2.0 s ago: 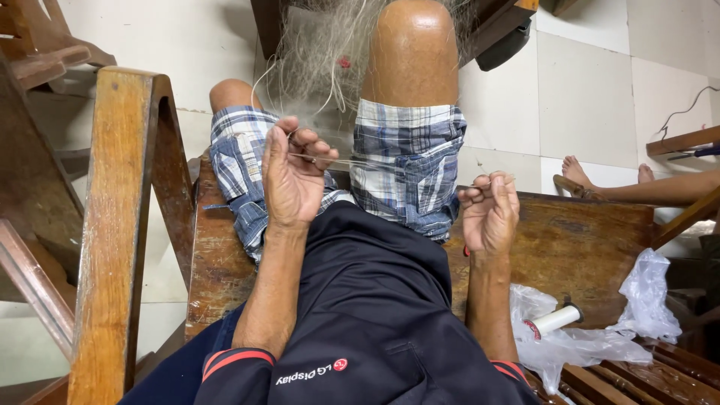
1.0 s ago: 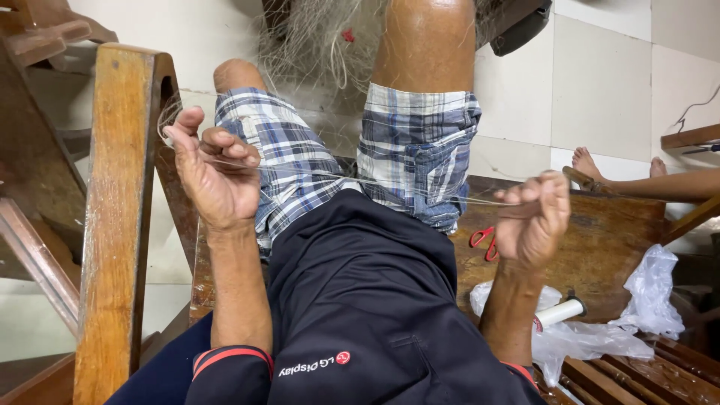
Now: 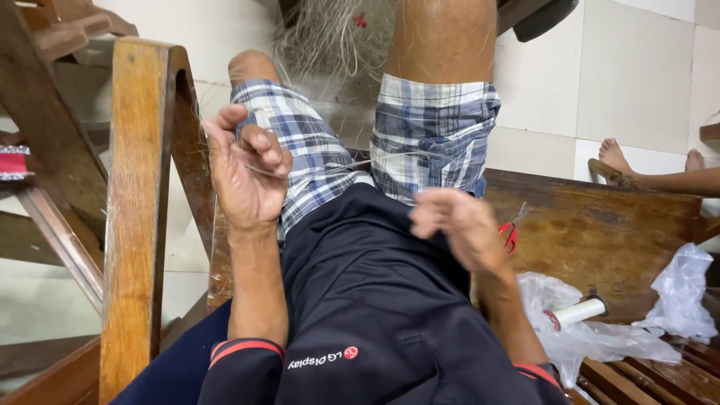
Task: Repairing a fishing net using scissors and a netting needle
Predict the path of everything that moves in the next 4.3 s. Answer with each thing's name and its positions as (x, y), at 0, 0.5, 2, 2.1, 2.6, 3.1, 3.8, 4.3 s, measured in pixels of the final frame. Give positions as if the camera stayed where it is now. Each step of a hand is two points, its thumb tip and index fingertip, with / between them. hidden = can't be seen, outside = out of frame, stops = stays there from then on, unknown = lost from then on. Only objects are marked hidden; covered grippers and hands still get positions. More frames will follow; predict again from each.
left hand: (204, 127)/(238, 107) (183, 122)/(214, 101) (217, 128)/(253, 108) (218, 129)/(255, 109) (232, 132)/(268, 115) (234, 127)/(266, 111) (228, 124)/(259, 108) (223, 130)/(253, 111)
right hand: (471, 202)/(432, 194) (504, 149)/(489, 153) (434, 203)/(411, 187) (427, 197)/(406, 182) (419, 166)/(406, 165) (423, 172)/(413, 172) (456, 329)/(438, 304) outside

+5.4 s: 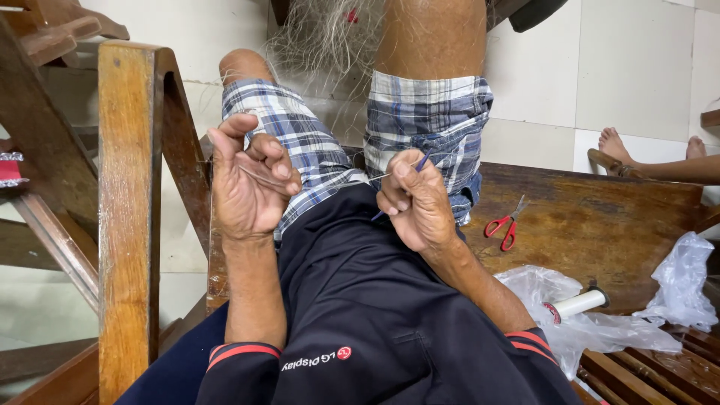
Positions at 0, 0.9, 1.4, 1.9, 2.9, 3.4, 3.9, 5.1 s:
translucent nylon fishing net: (332, 36) (333, 35) (334, 28) (341, 21) (327, 40) (344, 22) (342, 22) (331, 28)
blue netting needle: (405, 182) (459, 193) (573, 180) (675, 187) (685, 181) (692, 168) (681, 169) (562, 188)
left hand: (211, 139)/(247, 119) (222, 130)/(257, 113) (173, 141)/(192, 120) (160, 138)/(176, 124) (150, 92)/(188, 76) unknown
right hand: (401, 167)/(395, 162) (437, 187)/(435, 188) (532, 162)/(535, 164) (648, 164)/(644, 175) outside/(704, 177) outside (717, 132)/(710, 149) (560, 161)/(568, 168)

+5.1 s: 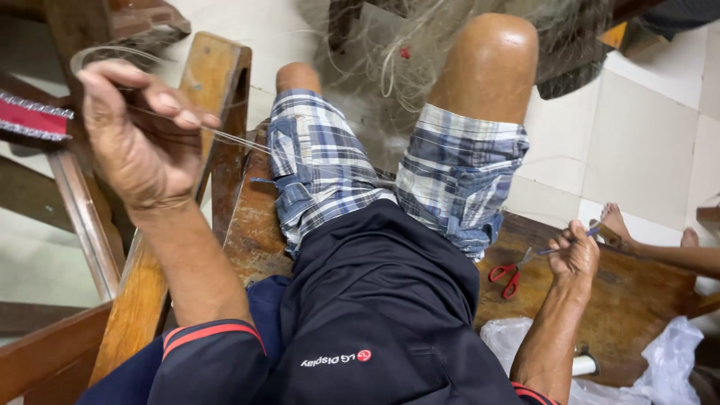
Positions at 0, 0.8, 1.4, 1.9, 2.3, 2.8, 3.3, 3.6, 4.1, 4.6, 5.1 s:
translucent nylon fishing net: (399, 56) (389, 53) (424, 35) (473, 38) (497, 40) (515, 33) (478, 30) (451, 28) (441, 31) (421, 34) (411, 34)
blue netting needle: (569, 242) (553, 236) (576, 243) (553, 269) (513, 313) (478, 292) (525, 271) (543, 254) (557, 241) (583, 246) (621, 250)
left hand: (88, 81)/(136, 80) (131, 122)/(184, 116) (63, 130)/(113, 110) (279, 199)/(330, 162) (365, 233)/(395, 201) (451, 271)/(480, 243) (400, 220)/(432, 211) (276, 127)/(309, 125) (266, 123)/(279, 108) (284, 115)/(295, 110) (298, 121)/(314, 110)
right hand: (570, 216)/(578, 224) (555, 207)/(561, 215) (583, 215)/(584, 226) (429, 311)/(379, 276) (487, 306)/(469, 224) (453, 291)/(429, 224) (509, 247)/(474, 230) (536, 227)/(507, 225) (553, 216)/(529, 222) (612, 227)/(584, 230) (663, 231)/(637, 235)

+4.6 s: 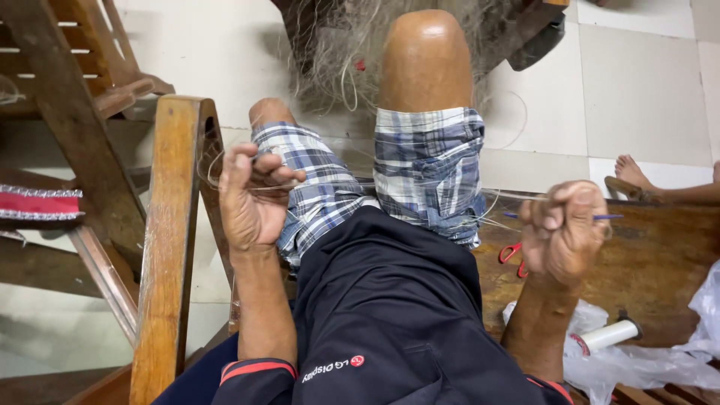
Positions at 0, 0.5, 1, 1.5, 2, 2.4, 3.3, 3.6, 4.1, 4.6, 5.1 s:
translucent nylon fishing net: (347, 56) (341, 57) (346, 61) (350, 64) (345, 66) (344, 68) (330, 78) (333, 76) (344, 66) (356, 56) (349, 59)
blue netting needle: (562, 216) (606, 211) (640, 198) (599, 191) (516, 220) (556, 222) (602, 231) (455, 238) (429, 249) (476, 231) (494, 230)
left hand: (245, 158)/(255, 150) (260, 160)/(274, 146) (216, 157)/(213, 135) (176, 161)/(169, 134) (149, 181)/(146, 149) (143, 185)/(140, 152) (144, 184)/(147, 138) (216, 187)/(213, 138) (335, 222)/(340, 179) (368, 221)/(382, 183) (397, 227)/(421, 192)
right hand: (585, 191)/(561, 200) (642, 183)/(619, 193) (682, 168)/(655, 173) (622, 159)/(611, 166) (553, 180)/(519, 175) (561, 190)/(546, 193) (677, 255)/(652, 270) (419, 243)/(404, 235) (462, 229)/(431, 214) (472, 225)/(451, 216) (484, 216)/(465, 213)

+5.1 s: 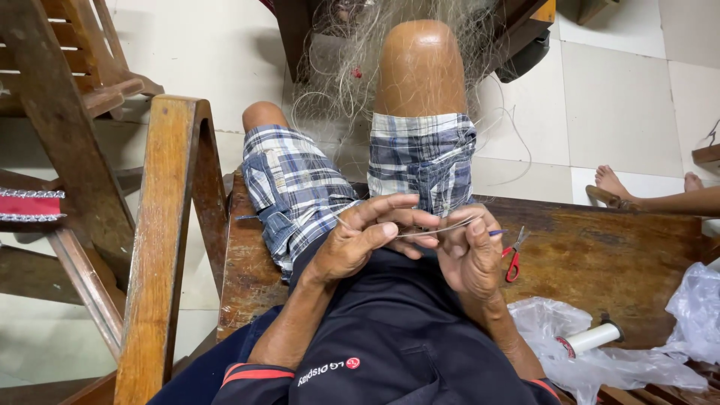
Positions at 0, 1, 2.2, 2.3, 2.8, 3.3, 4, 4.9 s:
translucent nylon fishing net: (347, 65) (354, 56) (364, 51) (365, 49) (360, 53) (346, 62) (355, 71) (356, 60)
blue netting needle: (484, 234) (541, 241) (578, 223) (573, 221) (556, 210) (531, 214) hidden (538, 233)
left hand: (392, 229)/(416, 196) (219, 160)/(240, 139) (194, 166)/(193, 153) (194, 164)/(197, 152) (210, 163)/(216, 147) (212, 168)/(224, 151) (257, 181)/(274, 163) (305, 172)/(316, 159)
right hand: (475, 221)/(456, 217) (525, 223)/(517, 224) (591, 196)/(581, 213) (582, 194)/(575, 206) (545, 187)/(539, 189) (522, 192)/(508, 197) (408, 237)/(385, 222) (526, 207)/(515, 204)

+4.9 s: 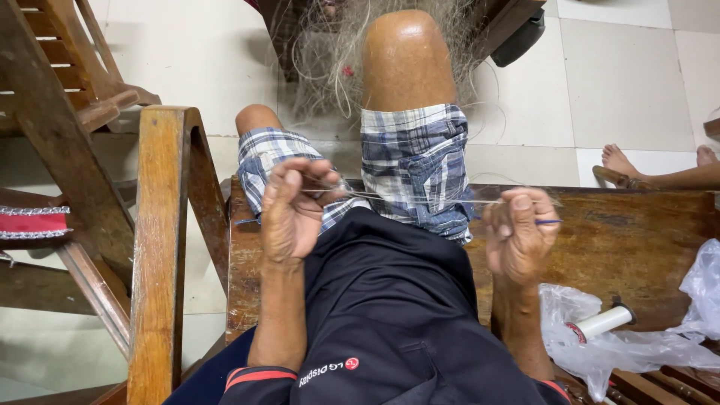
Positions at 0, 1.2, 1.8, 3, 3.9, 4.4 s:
translucent nylon fishing net: (335, 58) (327, 63) (336, 58) (331, 63) (324, 82) (300, 88)
blue netting needle: (533, 223) (600, 210) (556, 208) (568, 211) (526, 219) (540, 219)
left hand: (292, 176)/(303, 161) outside/(24, 160) (13, 189)/(30, 169) outside/(9, 153) outside outside
right hand: (520, 196)/(508, 194) (623, 183)/(604, 189) (562, 176)/(551, 181) (585, 176)/(580, 183) (539, 179)/(520, 181) (532, 194)/(521, 192)

